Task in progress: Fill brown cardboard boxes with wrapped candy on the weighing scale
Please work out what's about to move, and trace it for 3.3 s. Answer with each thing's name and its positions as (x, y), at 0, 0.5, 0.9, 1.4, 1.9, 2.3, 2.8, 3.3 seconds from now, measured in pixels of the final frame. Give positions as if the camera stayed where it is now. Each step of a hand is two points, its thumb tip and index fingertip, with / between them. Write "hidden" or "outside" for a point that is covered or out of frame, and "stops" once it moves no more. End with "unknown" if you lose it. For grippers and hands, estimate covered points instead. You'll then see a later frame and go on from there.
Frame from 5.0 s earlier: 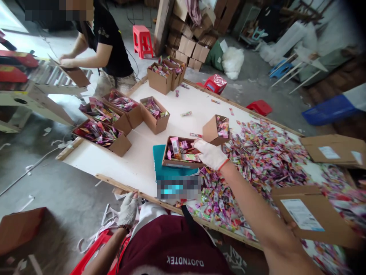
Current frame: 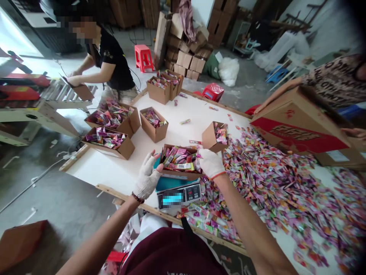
left hand: (161, 164)/(160, 154) (129, 182)/(129, 179) (151, 150)/(151, 145) (134, 169)/(133, 165) (158, 147)/(156, 143) (167, 149)/(163, 144) unknown

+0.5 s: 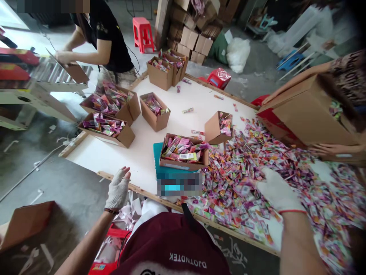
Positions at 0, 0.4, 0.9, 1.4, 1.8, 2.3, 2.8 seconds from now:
left hand: (129, 171)/(129, 168) (152, 139)/(152, 134) (134, 158)/(133, 154) (159, 136)/(157, 132) (169, 139)/(164, 133) unknown

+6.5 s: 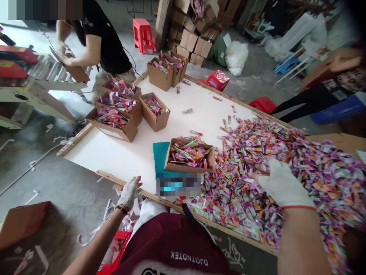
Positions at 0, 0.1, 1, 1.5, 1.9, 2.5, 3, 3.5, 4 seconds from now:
small bunch of candy packets: hidden hidden (239, 158) (202, 152) (209, 152) hidden hidden hidden hidden
left hand: (140, 178)/(141, 177) (141, 177)/(142, 177) (140, 178)/(141, 177) (144, 176)/(144, 175) (140, 180)/(141, 179) (144, 176)/(144, 176) (141, 178)/(141, 178) (150, 149)/(150, 148) unknown

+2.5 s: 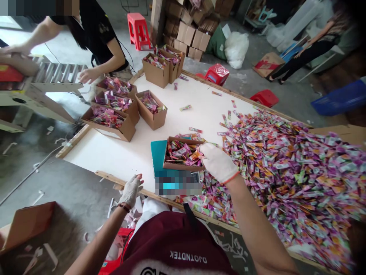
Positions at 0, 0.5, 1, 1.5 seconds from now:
left hand: (142, 175)/(142, 175) (139, 178)/(140, 178) (145, 149)/(146, 148) unknown
right hand: (203, 156)/(197, 152) (206, 154)/(205, 154) (255, 177)/(257, 172) (235, 179)/(234, 175)

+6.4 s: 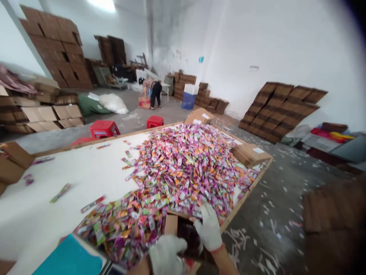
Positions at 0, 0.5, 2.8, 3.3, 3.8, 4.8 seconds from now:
brown cardboard box with white label: (184, 238) (198, 229) (129, 208) (91, 254) outside outside
left hand: (185, 257)/(182, 253) (193, 233)/(192, 200) (117, 210)/(125, 212) outside/(92, 252) outside outside
right hand: (198, 216)/(199, 203) (202, 242)/(202, 238) unknown

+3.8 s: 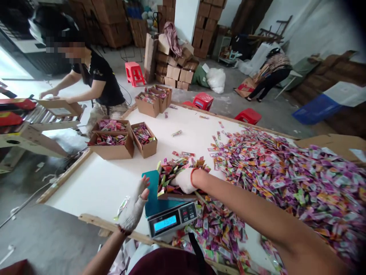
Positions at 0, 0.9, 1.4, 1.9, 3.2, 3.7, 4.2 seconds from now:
brown cardboard box with white label: (180, 183) (182, 181) (182, 181) (182, 181) (182, 181) (182, 181) (172, 189)
handful of wrapped candy: hidden (198, 171) (208, 178) hidden hidden hidden hidden
long green and pink candy packet: (122, 206) (122, 206) (122, 206) hidden hidden (243, 155) hidden
left hand: (147, 188)/(145, 176) (169, 167)/(165, 153) (182, 188)/(184, 185) (140, 172)/(142, 166) unknown

